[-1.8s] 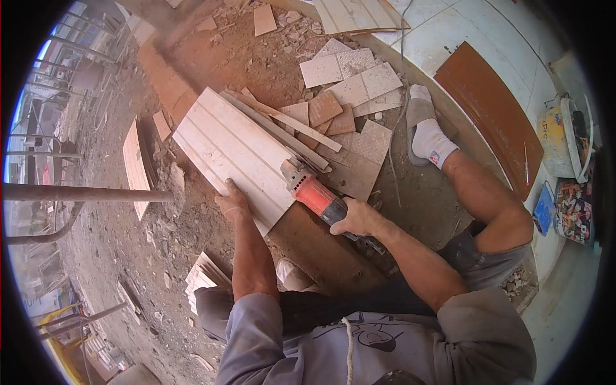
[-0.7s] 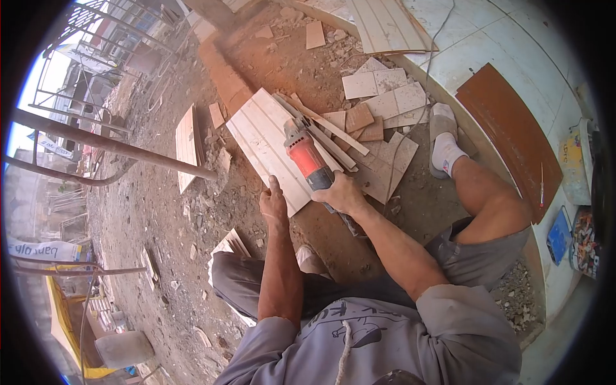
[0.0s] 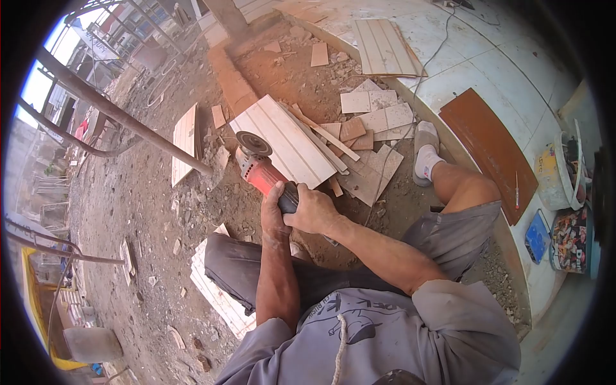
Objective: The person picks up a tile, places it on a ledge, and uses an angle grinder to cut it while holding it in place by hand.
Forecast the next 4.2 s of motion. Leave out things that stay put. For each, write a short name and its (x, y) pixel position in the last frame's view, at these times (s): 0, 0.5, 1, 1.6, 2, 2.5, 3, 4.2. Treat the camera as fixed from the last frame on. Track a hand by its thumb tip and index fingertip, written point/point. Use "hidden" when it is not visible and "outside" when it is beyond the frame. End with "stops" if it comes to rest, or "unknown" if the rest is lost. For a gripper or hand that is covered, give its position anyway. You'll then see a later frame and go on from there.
red angle grinder: (265, 177) (247, 188) (240, 198) (232, 198) (230, 202) (220, 213) (226, 208) (252, 174)
cream striped tile: (287, 144) (287, 144) (279, 150) (285, 144) (284, 142) (281, 126) (342, 86) (382, 83)
left hand: (279, 185)/(284, 183) (259, 189)/(264, 187) (249, 198)/(260, 196) (236, 197)/(249, 194) (233, 201)/(245, 199) (222, 211)/(234, 208) (227, 204)/(240, 200) (257, 173)/(267, 173)
right hand: (290, 216)/(305, 198) (321, 189)/(330, 195) (320, 175)/(321, 182) (318, 156)/(318, 159) (316, 153)/(311, 152) (305, 123)/(303, 119) (366, 96)/(368, 88) (399, 111)/(390, 106)

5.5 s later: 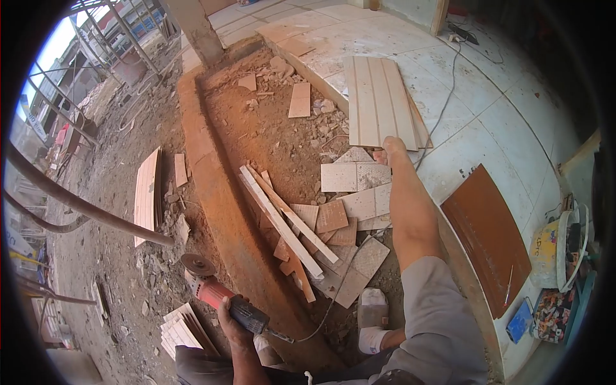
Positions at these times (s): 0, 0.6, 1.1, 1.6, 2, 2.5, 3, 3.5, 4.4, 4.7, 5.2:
red angle grinder: (218, 295) (224, 305) (243, 316) (236, 310) (263, 302) (262, 300) (269, 296) (260, 305) (267, 293) stops
stained cream striped tile: (173, 337) (173, 337) (173, 337) (173, 337) (214, 370) (215, 366) (216, 368) (212, 373) (216, 365) (209, 373) (197, 381)
left hand: (223, 299)/(237, 297) (237, 308)/(238, 302) (259, 336)/(245, 313) (156, 380)/(158, 365) (215, 373)/(228, 363) (216, 370)/(222, 356) (217, 372)/(219, 361) (209, 380)/(217, 374) outside outside outside
right hand: (385, 143)/(379, 147) (277, 340)/(271, 317) (256, 342)/(261, 319) (250, 339)/(250, 318) (272, 326)/(276, 313) (270, 328)/(272, 307) (278, 322)/(280, 308) (267, 327)/(270, 311) (273, 316)/(277, 299) (272, 317)/(276, 302) (271, 314)/(274, 298)

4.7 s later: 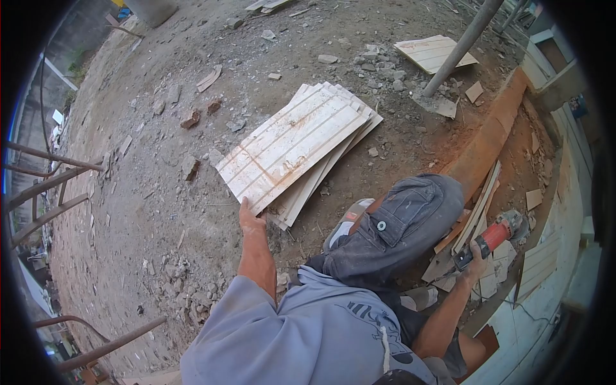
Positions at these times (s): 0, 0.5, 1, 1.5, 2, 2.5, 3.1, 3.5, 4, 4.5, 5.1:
red angle grinder: (494, 237) (497, 237) (504, 243) (507, 258) (518, 275) (521, 288) (511, 271) (512, 261) (509, 263) (503, 277) (499, 269)
stained cream striped tile: (289, 147) (278, 136) (279, 100) (339, 44) (517, 95) (511, 191) (470, 186) (452, 189) (459, 193) (466, 192) (478, 185)
left hand: (243, 197)/(249, 198) (222, 177)/(227, 174) (201, 120)/(210, 113) outside unknown
right hand: (473, 243)/(479, 242) (475, 242)/(482, 240) (484, 249)/(488, 248) (488, 262)/(495, 262) (500, 273)/(503, 273) (507, 283)/(508, 285) (499, 268)/(501, 271) (500, 259)/(503, 263) (493, 262)/(497, 263) (486, 278)/(489, 279) (483, 270)/(485, 271)

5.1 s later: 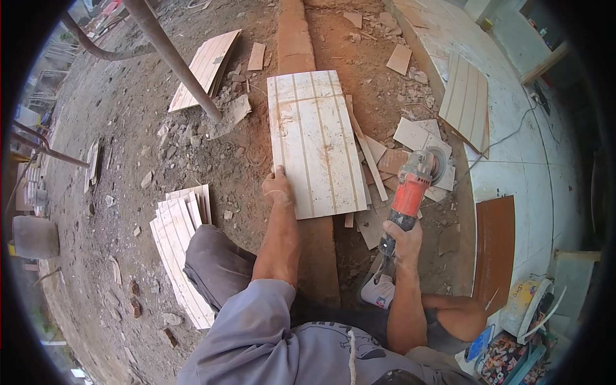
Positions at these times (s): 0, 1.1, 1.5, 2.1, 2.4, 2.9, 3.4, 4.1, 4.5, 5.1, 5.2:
red angle grinder: (410, 195) (384, 140) (333, 83) (321, 64) stops
stained cream striped tile: (315, 142) (315, 134) (311, 137) (307, 134) stops
left hand: (279, 167)/(279, 174) (295, 149)/(281, 149) (296, 149)/(281, 153) (297, 146)/(280, 151) stops
right hand: (388, 223)/(397, 213) (365, 171)/(377, 162) (327, 108)/(347, 101) (317, 88)/(333, 83) stops

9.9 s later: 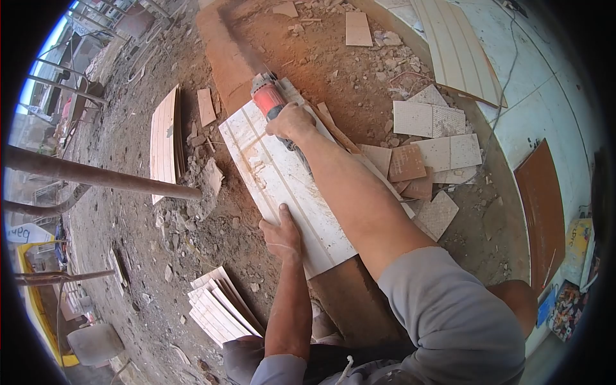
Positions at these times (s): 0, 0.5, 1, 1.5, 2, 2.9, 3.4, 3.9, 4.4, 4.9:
red angle grinder: (269, 100) (269, 101) (271, 101) (271, 103) (272, 103) (273, 106) (274, 107) stops
right hand: (277, 129)/(291, 115) (277, 130)/(294, 113) (279, 132)/(296, 115) (279, 135)/(297, 117) (280, 135)/(298, 118) (282, 137)/(298, 120) stops

